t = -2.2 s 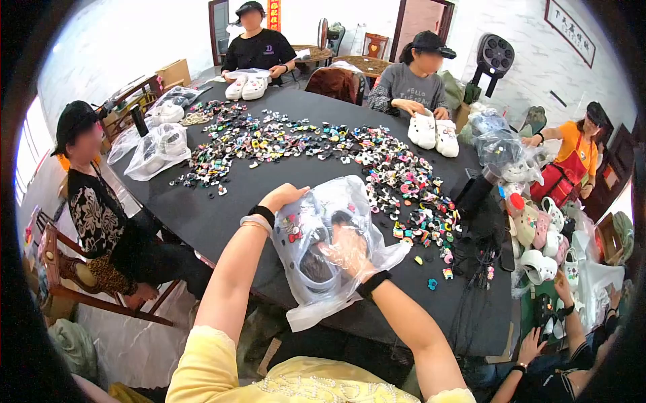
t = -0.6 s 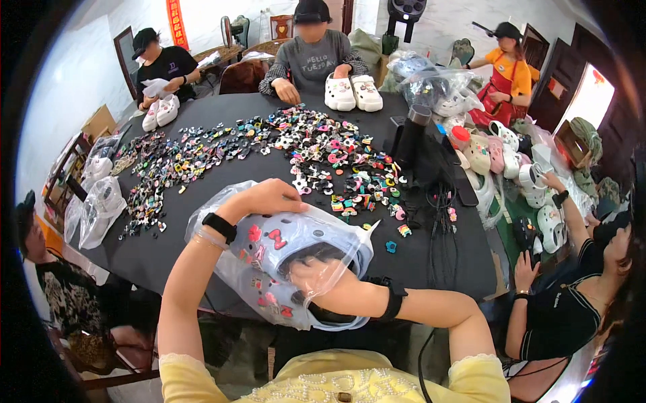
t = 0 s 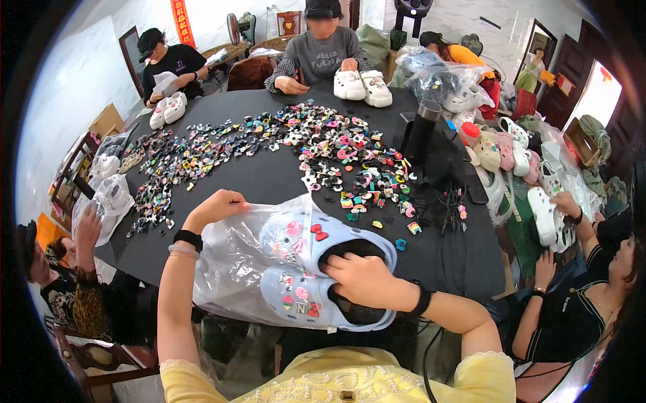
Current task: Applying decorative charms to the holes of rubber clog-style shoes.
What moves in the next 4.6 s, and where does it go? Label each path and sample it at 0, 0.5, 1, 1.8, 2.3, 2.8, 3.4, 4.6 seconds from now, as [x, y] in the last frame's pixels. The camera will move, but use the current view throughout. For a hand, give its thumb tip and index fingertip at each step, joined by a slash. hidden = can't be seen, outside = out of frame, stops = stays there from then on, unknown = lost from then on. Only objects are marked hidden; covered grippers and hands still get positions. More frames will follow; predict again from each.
clear plastic bag: [252, 262] [269, 239] [251, 230] [201, 246] [176, 265] [194, 262] [561, 150] [525, 199]
light blue clog with watermelon charm: [323, 300] [343, 283] [338, 280] [343, 282] [301, 263] [301, 263] [301, 263] [293, 263]
light blue clog with letter Y charm: [328, 245] [357, 224] [351, 218] [354, 226] [303, 212] [321, 226] stops
left hand: [246, 207]/[242, 208] [224, 212]/[197, 190] [207, 248]/[219, 240] [141, 258]/[144, 245] [118, 291]/[123, 268] [183, 259]/[197, 237] [261, 268]/[273, 260] [304, 288]/[258, 271]
right hand: [338, 287]/[329, 271] [366, 270]/[364, 252] [366, 264]/[364, 246] [362, 267]/[362, 252] [315, 247]/[316, 220] [271, 326]/[250, 272] [561, 176]/[564, 171] [342, 226]/[338, 207]

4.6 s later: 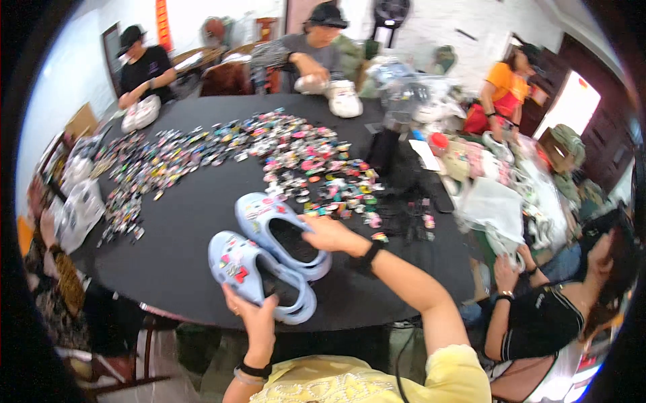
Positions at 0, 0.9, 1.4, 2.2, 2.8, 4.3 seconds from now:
light blue clog with watermelon charm: [257, 275] [227, 262] [227, 262] [235, 248] [215, 206] [294, 199]
light blue clog with letter Y charm: [283, 235] [277, 272] [277, 272] [273, 274] [257, 237] [252, 237]
left hand: [270, 300]/[224, 283] [213, 299]/[178, 292] [256, 311]/[213, 291] [244, 291]/[231, 284] [252, 252]/[248, 245] [272, 222]/[264, 202]
right hand: [305, 237]/[301, 218] [310, 247]/[312, 232] [283, 234]/[284, 217] [266, 240]/[271, 223] [278, 227]/[260, 236] [289, 229]/[284, 230]

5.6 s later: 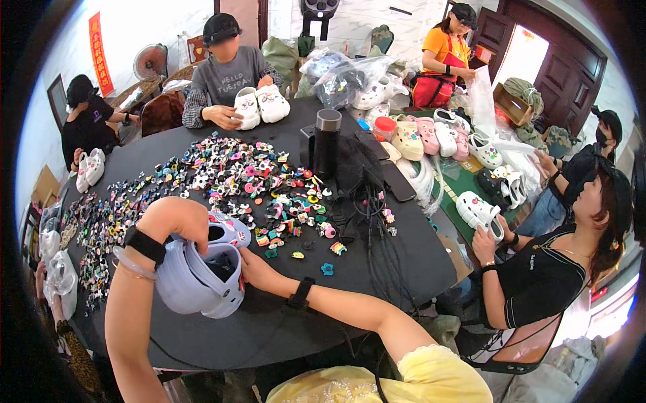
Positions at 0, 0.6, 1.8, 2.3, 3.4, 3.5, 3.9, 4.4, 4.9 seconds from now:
light blue clog with watermelon charm: [224, 232] [226, 232] [227, 231] [224, 230] [220, 230] [215, 231] [212, 230] [200, 239] [178, 269]
light blue clog with letter Y charm: [200, 279] [199, 279] [201, 280] [198, 279] [190, 281] [186, 282] [190, 277] [170, 301] [180, 339]
left hand: [203, 253]/[198, 244] [205, 255]/[197, 242] [207, 250]/[195, 234] [205, 247]/[195, 236] [202, 247]/[192, 238] [198, 250]/[187, 241] [201, 247]/[187, 236] [185, 270]/[190, 263] [186, 326]/[177, 289]
right hand: [234, 254]/[231, 252] [237, 257]/[227, 259] [235, 253]/[223, 255] [239, 254]/[233, 258] [238, 253]/[228, 255] [236, 254]/[229, 257] [231, 241]/[221, 243] [256, 229]/[248, 241] [245, 260]/[244, 265]

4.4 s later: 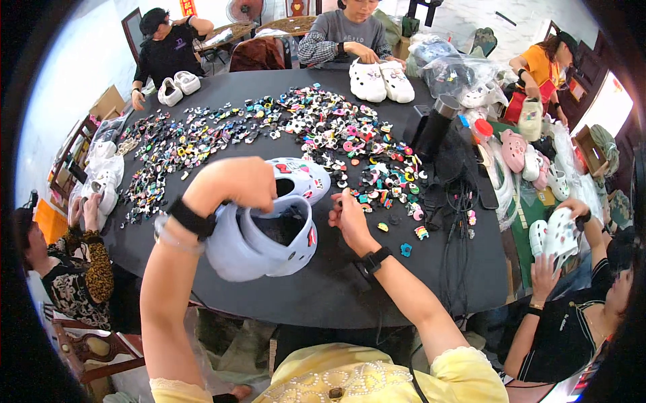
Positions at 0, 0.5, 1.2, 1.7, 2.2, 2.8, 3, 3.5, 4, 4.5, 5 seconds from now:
light blue clog with watermelon charm: [293, 181] [251, 207] [250, 201] [254, 238] [287, 259] [306, 264] [307, 266] [313, 256] [289, 247] [280, 233] [216, 228]
light blue clog with letter Y charm: [262, 240] [240, 281] [221, 297] stops
left hand: [266, 209]/[271, 203] [237, 265]/[242, 225] [252, 198]/[247, 204] [290, 265]/[287, 246] [330, 268]/[321, 257] [335, 274]/[321, 258] [334, 274]/[318, 258] [350, 264]/[337, 251] [325, 249]/[331, 247] [268, 248]/[288, 229] [251, 255]/[224, 235]
right hand: [345, 189]/[332, 198] [327, 216]/[323, 221] [320, 231]/[315, 231] [322, 213]/[299, 200] [321, 240]/[317, 234] [333, 250]/[331, 230] [336, 242]/[331, 228] [341, 241]/[331, 234] [338, 232]/[334, 235] [354, 245]/[348, 245] [325, 251]/[316, 244]

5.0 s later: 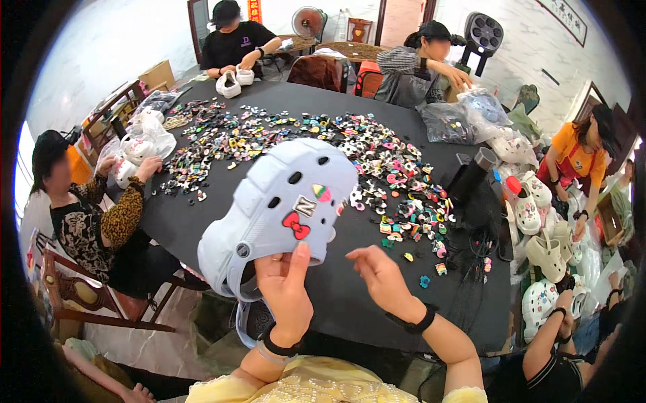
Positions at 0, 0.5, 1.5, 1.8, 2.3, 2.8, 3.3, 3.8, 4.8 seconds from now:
light blue clog with watermelon charm: [278, 217] [191, 241] [342, 274] [362, 263] [367, 264] [341, 256] [226, 217] [236, 240] [264, 238]
light blue clog with letter Y charm: [254, 320] [256, 285] [339, 232] [339, 232] [339, 232] [339, 232] [339, 232] [339, 232] [318, 253]
left hand: [301, 248]/[278, 226] [201, 255]/[187, 236] [358, 297]/[354, 288] [374, 291]/[384, 276] [374, 275]/[369, 263] [352, 276]/[345, 276] [202, 235]/[211, 227] [314, 270]/[290, 247] [286, 261]/[267, 244]
right hand: [358, 264]/[352, 256] [275, 300]/[285, 253] [373, 285]/[370, 263] [388, 270]/[378, 260] [382, 267]/[372, 264] [389, 267]/[377, 274] [383, 247]/[377, 261] [355, 275]/[354, 282] [337, 231]/[337, 218]

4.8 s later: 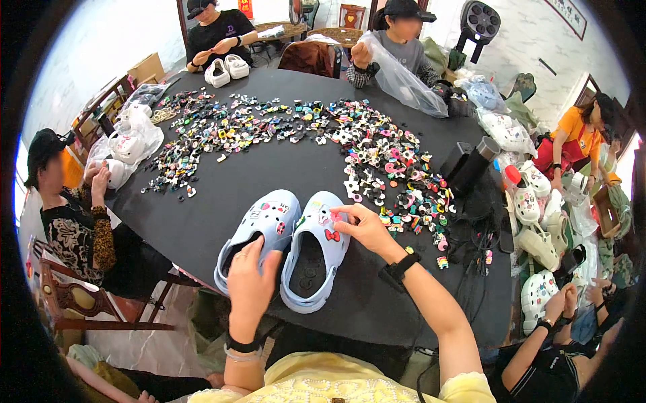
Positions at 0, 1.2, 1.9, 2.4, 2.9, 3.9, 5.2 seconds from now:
light blue clog with letter Y charm: [315, 252] [351, 259] [339, 284] [326, 285] [327, 284] [339, 262] [352, 264]
small handful of shoe charms: hidden hidden hidden hidden hidden [388, 268] [466, 264]
left hand: [282, 261]/[260, 242] [367, 305]/[370, 290] [357, 314]/[351, 309] [350, 312]/[352, 297] [356, 305]/[357, 297] [327, 258]/[334, 252] [313, 288]/[317, 275]
right hand: [335, 226]/[333, 212] [386, 255]/[374, 241] [365, 274]/[360, 263] [349, 264]/[337, 261] [350, 262]/[346, 271] [384, 257]/[374, 255] [471, 254]/[460, 249]

